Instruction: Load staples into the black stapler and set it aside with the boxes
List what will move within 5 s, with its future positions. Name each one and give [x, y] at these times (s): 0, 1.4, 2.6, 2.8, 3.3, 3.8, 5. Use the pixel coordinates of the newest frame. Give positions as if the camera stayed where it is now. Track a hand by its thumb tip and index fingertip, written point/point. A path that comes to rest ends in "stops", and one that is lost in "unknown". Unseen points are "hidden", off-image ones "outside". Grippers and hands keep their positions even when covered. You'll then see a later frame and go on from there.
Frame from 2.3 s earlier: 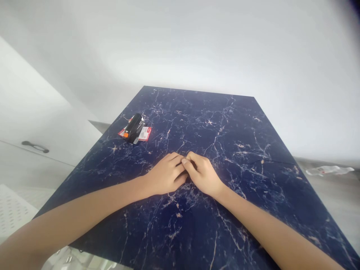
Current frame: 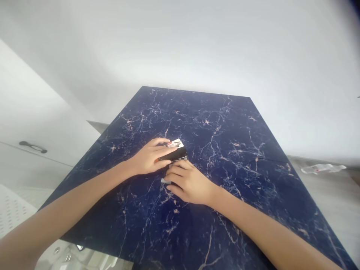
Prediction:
red and white staple box: [168, 180] [179, 168] stops
silver strip of staples: hidden hidden hidden hidden [174, 171] [179, 166] [190, 149]
left hand: [168, 160]/[177, 149] [168, 154]/[172, 145] [175, 165]/[182, 159] [177, 168]/[180, 166] [179, 173]/[181, 168] [175, 166]/[180, 166] [172, 162]/[178, 162]
right hand: [169, 186]/[165, 183] [199, 147]/[198, 148] [182, 165]/[181, 164] [184, 170]/[178, 171] [184, 174]/[178, 173] [180, 171]/[180, 169] [194, 151]/[191, 151]

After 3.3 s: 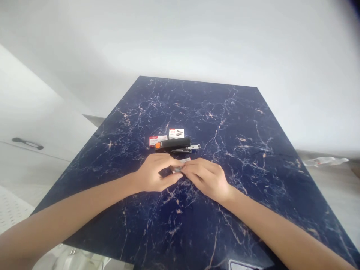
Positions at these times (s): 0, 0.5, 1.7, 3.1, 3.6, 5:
silver strip of staples: [177, 170] [182, 165] [193, 145] [194, 146] [193, 146] hidden
left hand: [182, 173]/[184, 167] [178, 164]/[184, 165] [174, 160]/[181, 160] [173, 162]/[180, 162] [170, 153]/[177, 137] [167, 153]/[175, 138]
right hand: [187, 173]/[180, 172] [183, 170]/[182, 168] [198, 147]/[194, 147] [200, 148]/[195, 147] [199, 156]/[199, 153] [193, 152]/[195, 128]

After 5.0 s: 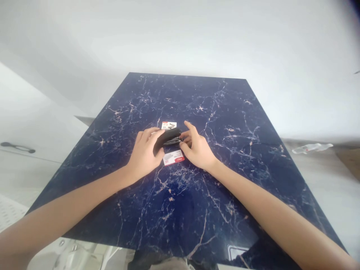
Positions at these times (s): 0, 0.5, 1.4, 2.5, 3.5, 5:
black stapler with orange button: [168, 140] [181, 136] [185, 136] [179, 137] stops
red and white staple box: [173, 157] [179, 167] [166, 147] [167, 153] stops
red and white staple box: [145, 134] [145, 134] [145, 134] [152, 140] [170, 147] [170, 147]
left hand: [159, 147]/[165, 132] [169, 173]/[179, 164] [171, 159]/[170, 139] [146, 136]/[151, 125] [166, 158]/[171, 145] [162, 145]/[170, 135]
right hand: [184, 144]/[184, 121] [184, 140]/[185, 121] [184, 141]/[188, 125] [178, 146]/[181, 129] stops

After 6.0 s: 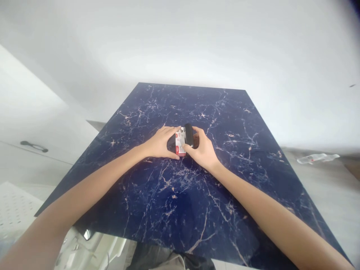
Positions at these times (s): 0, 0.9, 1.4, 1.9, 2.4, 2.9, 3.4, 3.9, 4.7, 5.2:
black stapler with orange button: [189, 137] [277, 137] [278, 140] stops
red and white staple box: [181, 151] [268, 149] [261, 149] stops
red and white staple box: [181, 145] [263, 142] stops
white box with stapler picture: [180, 133] [259, 132] [255, 133] stops
left hand: [179, 159]/[183, 127] [265, 157]/[263, 123] [248, 148]/[249, 136] [184, 136]/[188, 137] [186, 138]/[188, 139] stops
right hand: [186, 145]/[191, 129] [275, 141]/[279, 132] [286, 137]/[294, 125] [190, 138]/[185, 132] [190, 141]/[185, 140] [190, 141]/[186, 142] [190, 142]/[186, 142] [190, 141]/[186, 142] [190, 143]/[185, 142] [235, 115]/[234, 112]

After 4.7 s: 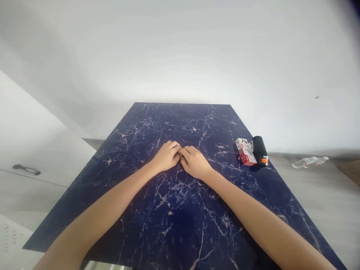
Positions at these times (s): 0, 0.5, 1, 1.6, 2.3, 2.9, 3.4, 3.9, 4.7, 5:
black stapler with orange button: [260, 151] [260, 151] [261, 152] [216, 148] [140, 147] [137, 148] [138, 144] [132, 141] stops
red and white staple box: [247, 160] [248, 160] [249, 160] [207, 159] [128, 164] [125, 166] [117, 164] stops
red and white staple box: [248, 155] [249, 155] [249, 156] [207, 154] [123, 159] [118, 161] [109, 163] stops
white box with stapler picture: [242, 144] [242, 144] [243, 144] [203, 142] [130, 146] [129, 147] [124, 136] stops
left hand: [179, 154]/[182, 152] [181, 154]/[184, 152] [181, 154]/[184, 152] [170, 152]/[174, 152] [125, 142]/[134, 141] [140, 159]/[141, 137] [141, 155]/[139, 133] [125, 147]/[131, 135] stops
right hand: [183, 157]/[179, 156] [221, 130]/[220, 127] [255, 139]/[253, 140] [211, 140]/[209, 135] [140, 137]/[141, 135] [138, 131]/[141, 140] [147, 136]/[144, 134] [154, 137]/[150, 138] [163, 128]/[160, 129] [159, 136]/[157, 137]

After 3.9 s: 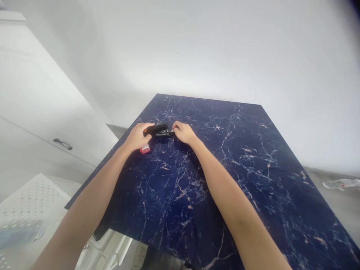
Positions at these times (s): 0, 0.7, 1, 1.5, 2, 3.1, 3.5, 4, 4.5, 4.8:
red and white staple box: [145, 147] [145, 147] [145, 147] [145, 147] [142, 145] [168, 145] [168, 146] [164, 141] stops
left hand: [149, 135]/[154, 125] [150, 135]/[155, 125] [150, 134]/[155, 125] [152, 133]/[151, 124] [144, 143]/[138, 137] [152, 132]/[154, 124] [153, 133]/[153, 125] [156, 133]/[156, 124] [142, 122]/[145, 126] [198, 170]/[205, 161]
right hand: [176, 130]/[172, 130] [187, 121]/[182, 122] [181, 129]/[179, 130] [168, 133]/[166, 130] [169, 130]/[165, 131] [170, 132]/[166, 126] [167, 138]/[168, 132] [167, 137]/[166, 130] [187, 151]/[183, 154] [203, 169]/[200, 151]

